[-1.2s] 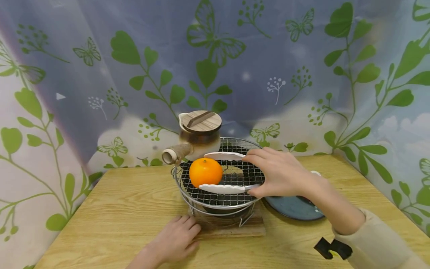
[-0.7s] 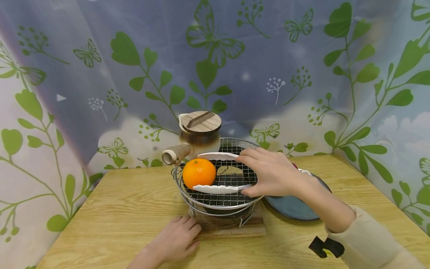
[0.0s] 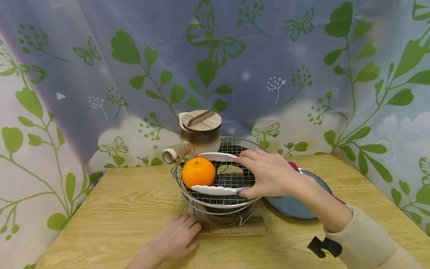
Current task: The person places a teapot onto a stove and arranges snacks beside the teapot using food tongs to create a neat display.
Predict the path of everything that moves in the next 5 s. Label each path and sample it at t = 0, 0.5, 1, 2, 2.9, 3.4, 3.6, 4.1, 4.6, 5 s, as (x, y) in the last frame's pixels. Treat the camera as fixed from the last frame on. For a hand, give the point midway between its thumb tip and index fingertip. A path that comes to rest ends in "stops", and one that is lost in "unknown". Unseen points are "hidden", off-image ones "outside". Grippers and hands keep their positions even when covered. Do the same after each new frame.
white-tipped metal food tongs: (236, 191) (246, 188) (265, 185) (301, 185) (321, 186) (327, 192) (325, 195) (311, 204) (302, 204) (299, 203)
right hand: (236, 174) (244, 171) (264, 170) (296, 171) (317, 173) (323, 179) (320, 183) (309, 190) (300, 190) (298, 189)

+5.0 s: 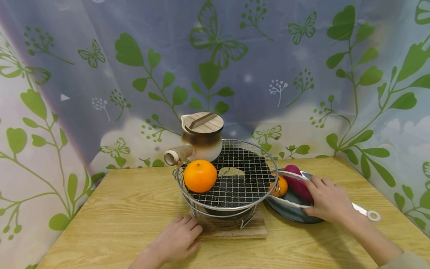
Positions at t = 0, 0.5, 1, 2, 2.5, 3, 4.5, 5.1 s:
white-tipped metal food tongs: (301, 206) (302, 207) (302, 207) (321, 199) (333, 194) (335, 191) (309, 204) (297, 207)
orange: (278, 186) (278, 187) (279, 186) (292, 174) (300, 166) (300, 162) (260, 175) (245, 183)
right hand: (300, 192) (300, 193) (302, 196) (322, 187) (333, 183) (336, 181) (302, 187) (290, 187)

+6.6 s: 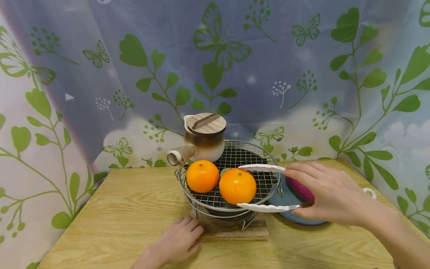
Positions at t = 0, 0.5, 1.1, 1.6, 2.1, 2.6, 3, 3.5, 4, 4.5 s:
white-tipped metal food tongs: (288, 208) (287, 209) (289, 210) (288, 211) (290, 212) (302, 207) (318, 205) (338, 204) (343, 203) (341, 210)
right hand: (284, 188) (283, 188) (284, 189) (283, 190) (285, 190) (295, 188) (312, 188) (334, 188) (338, 190) (337, 197)

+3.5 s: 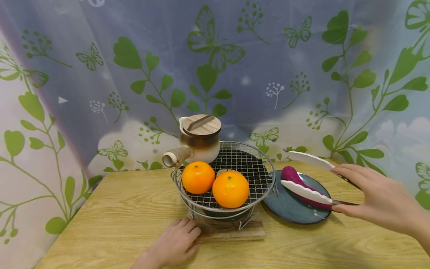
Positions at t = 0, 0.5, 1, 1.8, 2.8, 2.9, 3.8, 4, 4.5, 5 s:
white-tipped metal food tongs: (332, 202) (336, 201) (335, 208) (332, 214) (329, 213) (329, 213) (328, 212) (326, 209) (323, 200) (325, 193)
purple sweet potato: (304, 189) (304, 189) (304, 189) (304, 189) (310, 193) (310, 193) (306, 190) (304, 186) (299, 176) (296, 164)
right hand: (327, 186) (332, 188) (331, 195) (333, 203) (326, 205) (327, 206) (325, 204) (323, 202) (321, 194) (320, 184)

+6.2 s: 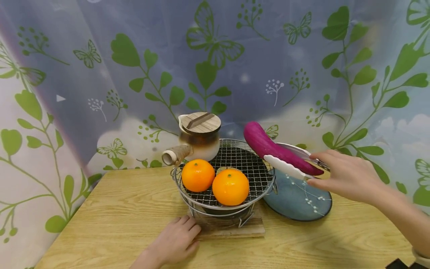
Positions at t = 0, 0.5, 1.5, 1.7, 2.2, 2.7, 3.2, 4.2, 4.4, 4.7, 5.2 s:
white-tipped metal food tongs: (305, 177) (291, 174) (274, 176) (272, 176) (268, 177) (263, 175) (267, 175) (296, 169) (302, 170) (309, 173) (322, 179)
purple sweet potato: (275, 152) (265, 150) (253, 155) (252, 155) (250, 156) (246, 156) stops
right hand: (303, 169) (291, 167) (276, 168) (274, 169) (271, 169) (266, 170) (270, 168) (297, 162) (302, 163) (310, 166) (323, 171)

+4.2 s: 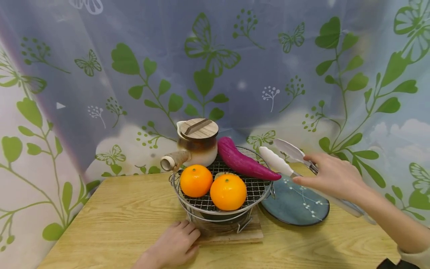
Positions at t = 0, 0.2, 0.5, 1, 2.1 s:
white-tipped metal food tongs: (293, 173) (298, 174) (306, 177) (318, 183) (335, 195)
right hand: (294, 166) (299, 167) (306, 169) (320, 175) (338, 193)

